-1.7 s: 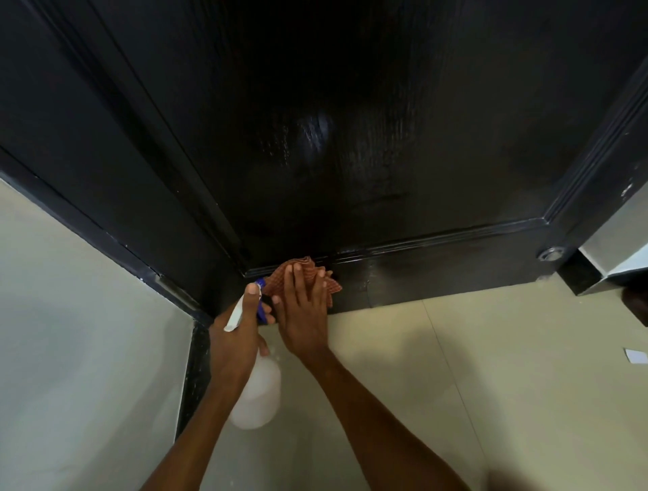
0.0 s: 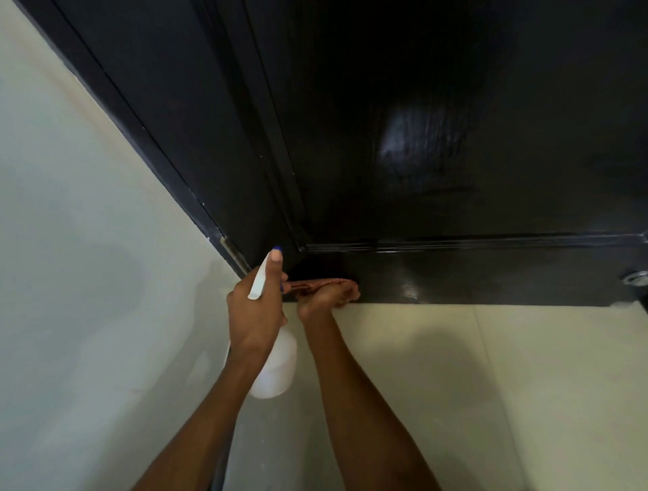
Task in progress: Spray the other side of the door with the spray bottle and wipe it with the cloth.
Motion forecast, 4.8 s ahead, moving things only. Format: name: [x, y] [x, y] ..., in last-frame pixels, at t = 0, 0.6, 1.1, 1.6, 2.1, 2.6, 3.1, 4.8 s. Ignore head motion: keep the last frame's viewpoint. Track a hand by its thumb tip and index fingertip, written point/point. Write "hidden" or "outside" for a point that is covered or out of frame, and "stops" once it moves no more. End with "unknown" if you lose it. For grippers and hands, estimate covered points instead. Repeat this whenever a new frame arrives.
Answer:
white spray bottle with blue nozzle: [275, 356] [279, 363] [276, 359] [283, 358] [375, 339] [439, 329] [409, 338] [480, 325]
orange checked cloth: [324, 286] [423, 275] [351, 279] [344, 281] [546, 259] [557, 249] [549, 270] [587, 279]
left hand: [270, 258]/[284, 277] [276, 262]/[290, 282] [272, 259]/[287, 280] [283, 259]/[296, 282] [398, 245]/[400, 275] [473, 238]/[469, 267] [437, 253]/[431, 278] [519, 247]/[507, 276]
right hand: [348, 277]/[331, 278] [418, 267]/[433, 283] [330, 303]/[326, 274] [322, 312]/[310, 282] [525, 254]/[558, 252] [528, 242]/[571, 238] [520, 263]/[546, 269] [581, 266]/[601, 279]

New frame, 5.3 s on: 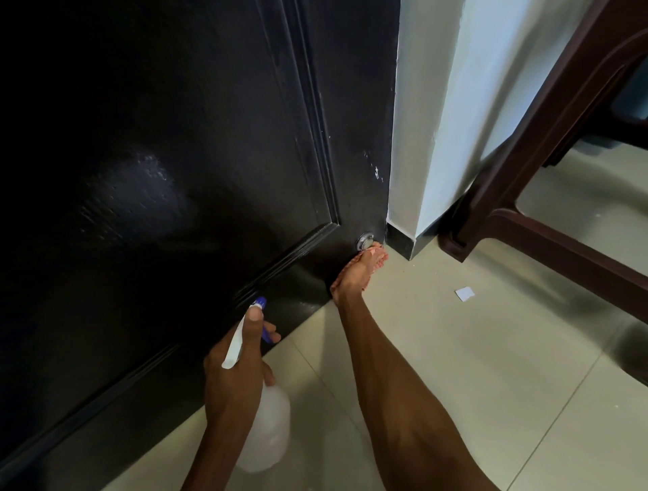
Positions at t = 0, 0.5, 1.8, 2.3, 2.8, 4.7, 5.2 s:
white spray bottle with blue nozzle: [243, 423] [263, 406] [279, 304] [272, 259] [215, 206] [265, 308] [272, 357]
orange checked cloth: [367, 262] [341, 271] hidden hidden [379, 140] [358, 207] [362, 234]
right hand: [369, 247]/[368, 257] [337, 251]/[353, 254] unknown

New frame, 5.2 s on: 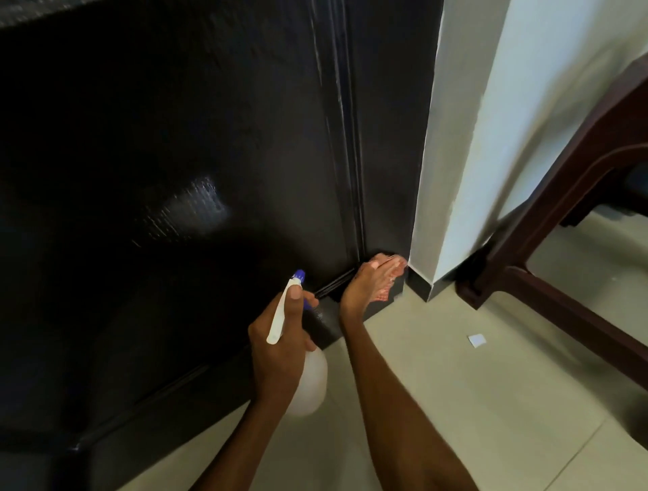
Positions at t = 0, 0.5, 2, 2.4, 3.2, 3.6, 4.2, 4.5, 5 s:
white spray bottle with blue nozzle: [309, 373] [322, 374] [328, 375] hidden hidden hidden hidden hidden hidden
orange checked cloth: [385, 275] [393, 291] [394, 293] outside hidden hidden hidden hidden hidden
dark panelled door with silver knob: [197, 197] [197, 197] [197, 197] [197, 197] [197, 197] [197, 197] outside outside outside
left hand: [292, 298]/[311, 306] [306, 314]/[319, 323] [304, 264]/[332, 276] unknown
right hand: [372, 270]/[391, 267] [403, 277]/[392, 281] [454, 270]/[417, 263] outside unknown

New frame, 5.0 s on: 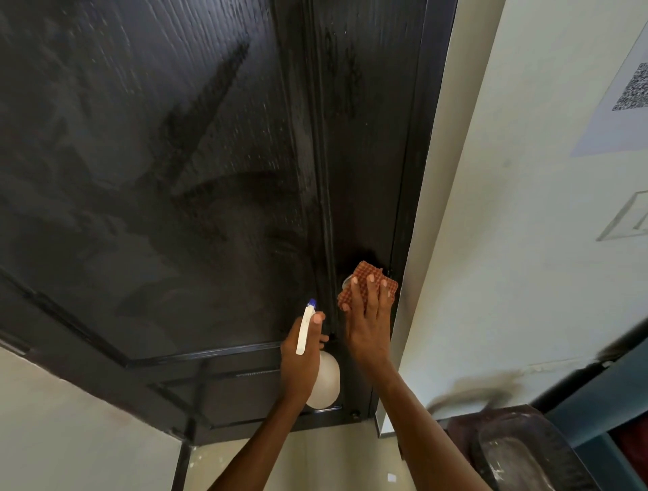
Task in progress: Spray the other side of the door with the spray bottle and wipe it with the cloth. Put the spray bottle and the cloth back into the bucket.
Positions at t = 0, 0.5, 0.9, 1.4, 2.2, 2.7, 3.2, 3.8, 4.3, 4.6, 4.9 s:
white spray bottle with blue nozzle: [324, 372] [322, 390] [315, 402] [333, 435] outside outside outside [540, 457] [559, 455] stops
orange checked cloth: [367, 283] [366, 284] [367, 289] [403, 368] outside outside outside outside outside outside outside
dark panelled door with silver knob: [218, 202] [208, 206] [203, 206] [407, 372] stops
left hand: [318, 320]/[321, 317] [312, 334]/[316, 329] [304, 342]/[310, 341] [334, 378]/[337, 369] outside [596, 482]/outside [578, 462]/[558, 469] [550, 455]/[538, 449] outside/[608, 479] outside outside
right hand: [342, 309]/[359, 278] [342, 308]/[360, 279] [349, 310]/[369, 279] [408, 379]/[411, 354] outside outside outside outside outside outside outside

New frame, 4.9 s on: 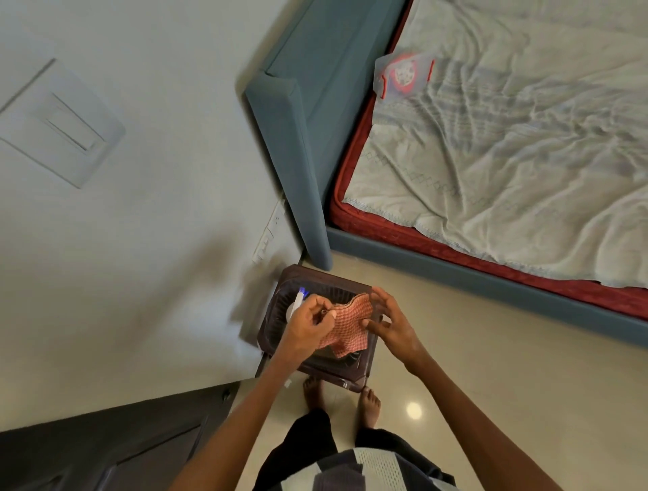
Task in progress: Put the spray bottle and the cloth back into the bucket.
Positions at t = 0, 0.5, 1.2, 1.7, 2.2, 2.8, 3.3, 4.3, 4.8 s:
orange checked cloth: [347, 324] [352, 307] [345, 335] [333, 347] [322, 356] [317, 368] [318, 375] [258, 368] [277, 362]
left hand: [331, 313]/[332, 311] [323, 312]/[322, 309] [322, 324]/[329, 316] [295, 326]/[306, 323] [285, 375]/[293, 370] [276, 403]/[289, 403] [287, 387]/[294, 383] [236, 384]/[231, 373] [247, 345]/[246, 341]
right hand: [362, 321]/[367, 293] [354, 311]/[350, 302] [364, 314]/[359, 301] [367, 334]/[348, 319] [354, 350]/[352, 347] [356, 351]/[350, 342] [355, 372]/[348, 368] [263, 346]/[253, 343] [304, 359]/[295, 354]

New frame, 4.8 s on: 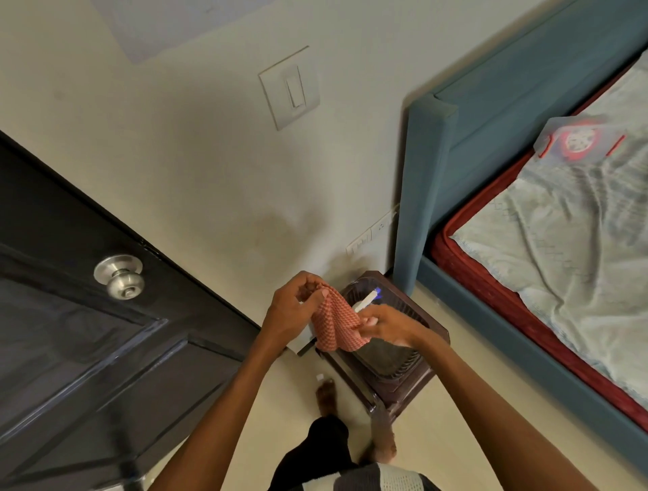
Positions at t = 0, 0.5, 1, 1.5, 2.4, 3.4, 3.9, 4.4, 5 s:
orange checked cloth: [335, 321] [327, 328] [359, 355] [343, 344] [345, 337] [335, 312] [345, 287] [364, 285] [344, 310]
left hand: [322, 291]/[324, 287] [279, 338]/[280, 335] [312, 372]/[315, 370] [308, 345]/[307, 350] [323, 328]/[326, 327] [318, 283]/[311, 284] [286, 264]/[302, 267] [328, 292]/[337, 289] [286, 262]/[293, 259]
right hand: [356, 336]/[350, 329] [375, 311]/[373, 311] [385, 318]/[379, 315] [368, 341]/[368, 336] [362, 315]/[357, 316] [377, 278]/[383, 277] [399, 232]/[394, 221] [394, 234]/[405, 185] [386, 275]/[373, 255]

